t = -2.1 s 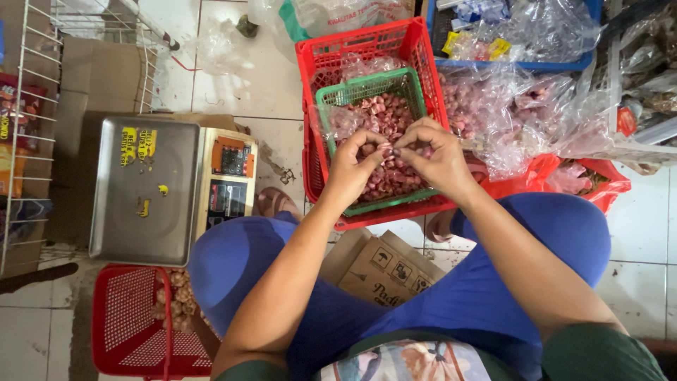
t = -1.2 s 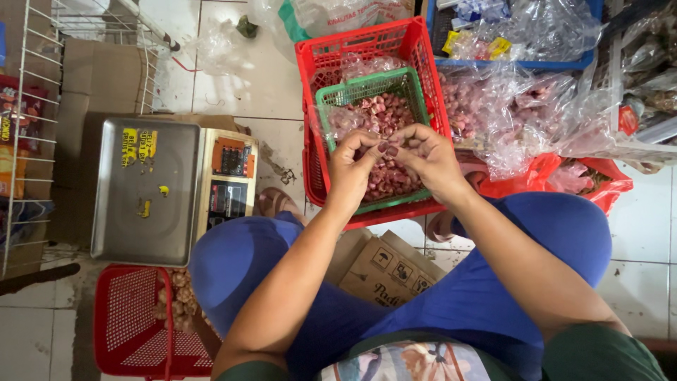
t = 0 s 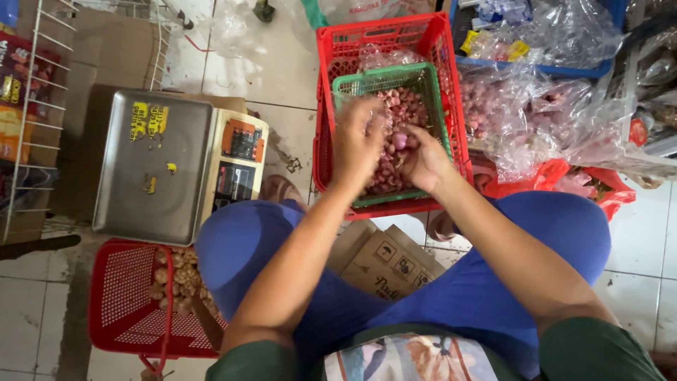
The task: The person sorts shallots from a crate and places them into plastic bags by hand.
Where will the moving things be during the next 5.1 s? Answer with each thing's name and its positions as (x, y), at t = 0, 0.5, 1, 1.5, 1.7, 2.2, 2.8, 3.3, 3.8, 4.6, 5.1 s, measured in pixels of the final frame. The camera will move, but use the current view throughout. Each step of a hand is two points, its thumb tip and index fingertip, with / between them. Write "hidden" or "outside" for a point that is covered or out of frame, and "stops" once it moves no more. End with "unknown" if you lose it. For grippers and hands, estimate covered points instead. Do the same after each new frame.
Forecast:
clear plastic bag: (370, 114) (377, 126) (399, 153) (404, 150) (403, 142) (359, 112) (334, 127) (339, 131) (341, 125) (373, 115) (385, 100)
left hand: (382, 122)/(379, 111) (367, 129)/(369, 123) (388, 127)/(385, 144) (391, 125)/(394, 145) (383, 125)/(391, 142) (344, 94)/(359, 106) (337, 99)/(335, 107) (340, 96)/(338, 111) (342, 97)/(341, 109) (365, 102)/(372, 110) (368, 116)/(366, 115)
right hand: (408, 124)/(399, 129) (407, 135)/(396, 118) (403, 144)/(400, 125) (407, 138)/(399, 121) (404, 127)/(398, 112) (396, 140)/(395, 127) (374, 155)/(374, 129) (406, 159)/(401, 148) (363, 145)/(355, 117) (395, 139)/(387, 128) (400, 150)/(387, 127)

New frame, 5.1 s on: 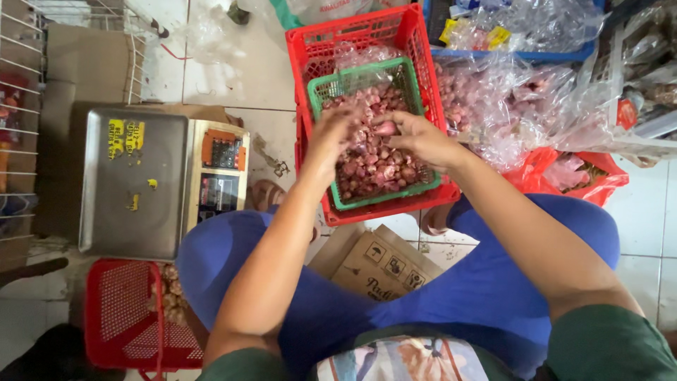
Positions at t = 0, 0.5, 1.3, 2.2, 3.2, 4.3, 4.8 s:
left hand: (354, 114)/(354, 113) (379, 139)/(378, 128) (379, 142)/(377, 129) (357, 118)/(358, 123) (379, 134)/(373, 129) (368, 128)/(373, 121) (374, 133)/(381, 137)
right hand: (388, 145)/(374, 123) (384, 150)/(380, 128) (389, 139)/(381, 132) (375, 134)/(371, 118) (386, 128)/(387, 126) (381, 128)/(383, 114) (390, 123)/(383, 126)

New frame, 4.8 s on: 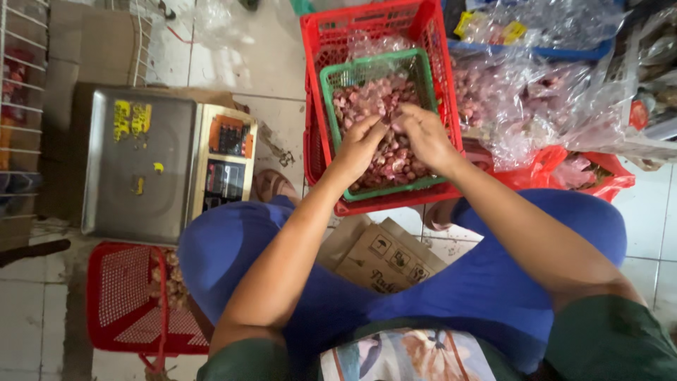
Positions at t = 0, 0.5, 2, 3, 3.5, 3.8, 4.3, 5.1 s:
small bunch of shallots: (392, 123) (398, 125) (382, 120) (367, 127) (365, 139) hidden hidden hidden
left hand: (384, 127)/(390, 131) (390, 120)/(399, 127) (374, 117)/(380, 121) (358, 104)/(368, 118) (367, 122)/(369, 116) (369, 121)/(363, 111) (373, 113)/(379, 111) (386, 126)/(385, 108)
right hand: (401, 118)/(394, 121) (402, 113)/(402, 126) (385, 130)/(383, 113) (404, 106)/(396, 107) (380, 164)/(382, 153) (385, 132)/(383, 122) (384, 124)/(386, 109) (394, 108)/(397, 103)

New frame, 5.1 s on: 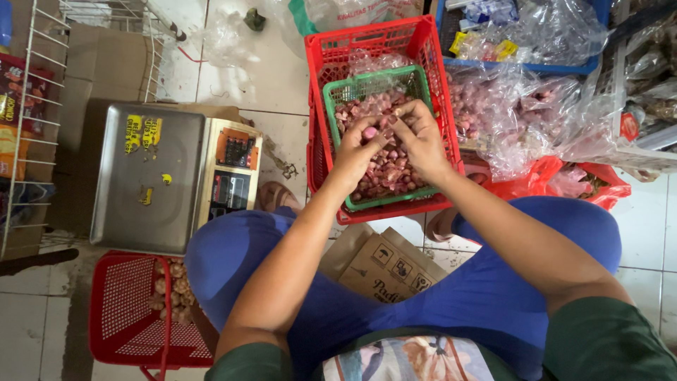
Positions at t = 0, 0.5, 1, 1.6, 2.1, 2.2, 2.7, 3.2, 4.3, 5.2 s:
clear plastic bag: (372, 104) (372, 104) (372, 104) (372, 104) (365, 125) (367, 123) (359, 144) (377, 148) (371, 141) (406, 119)
handful of shallots: hidden hidden hidden hidden hidden hidden (379, 143) (402, 136) (375, 139) hidden
left hand: (385, 138)/(384, 122) (388, 137)/(387, 130) (381, 127)/(386, 122) (405, 147)/(404, 147) (371, 138)/(368, 133) (371, 147)/(372, 132) (357, 131)/(344, 128) (363, 133)/(362, 141) (350, 129)/(361, 127) (387, 154)/(384, 129)
right hand: (393, 121)/(395, 117) (401, 115)/(402, 121) (403, 122)/(397, 123) (391, 136)/(377, 141) (401, 88)/(397, 83) (401, 91)/(398, 79) (377, 153)/(373, 146) (392, 117)/(391, 125) (370, 152)/(360, 119) (424, 92)/(421, 97)

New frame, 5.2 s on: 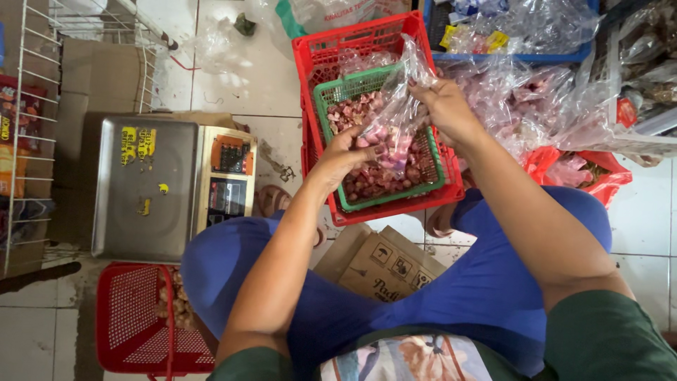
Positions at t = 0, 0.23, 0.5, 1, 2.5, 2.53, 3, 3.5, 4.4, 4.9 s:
clear plastic bag with shallots: (364, 61) (364, 61) (364, 61) (364, 61) (364, 61) (364, 61) (361, 62) (361, 40) (390, 116) (406, 118)
left hand: (378, 152)/(375, 127) (371, 144)/(373, 129) (370, 142)/(370, 127) (377, 151)/(373, 130) (370, 176)/(356, 154) (371, 177)/(357, 154) (378, 170)/(360, 143) (378, 153)/(360, 124) (393, 173)/(391, 128) (391, 164)/(397, 121)
right hand: (412, 89)/(410, 94) (409, 88)/(408, 95) (389, 131)/(386, 118) (408, 123)/(398, 116) (387, 169)/(384, 138) (386, 167)/(383, 138) (354, 65)/(375, 55) (380, 11)/(375, 13) (402, 168)/(398, 121) (417, 156)/(406, 124)

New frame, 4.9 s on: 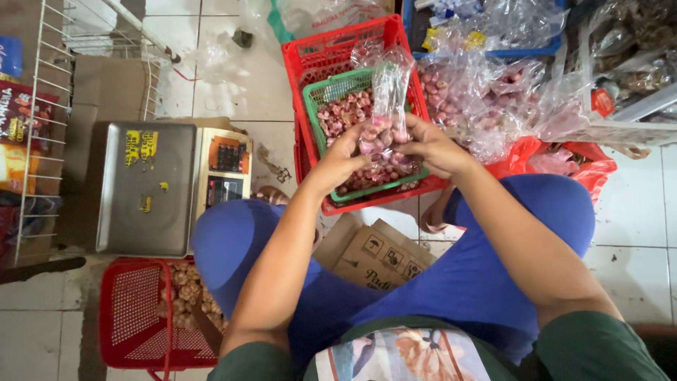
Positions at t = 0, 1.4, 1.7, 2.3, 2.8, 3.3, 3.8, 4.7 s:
clear plastic bag with shallots: (385, 114) (332, 128) (329, 125) (352, 112) (337, 119) stops
round purple shallot: hidden hidden hidden (391, 116) (378, 125) (380, 133) (375, 121) (376, 125)
left hand: (374, 159)/(377, 119) (318, 124)/(320, 121) (315, 125)/(315, 120) (363, 132)/(357, 114) (380, 138)/(376, 121) (376, 143)/(379, 127) (365, 134)/(368, 109) (379, 139)/(371, 119)
right hand: (397, 150)/(386, 121) (373, 154)/(368, 148) (357, 161)/(356, 150) (383, 126)/(392, 104) (383, 139)/(386, 116) (395, 131)/(392, 127) stops

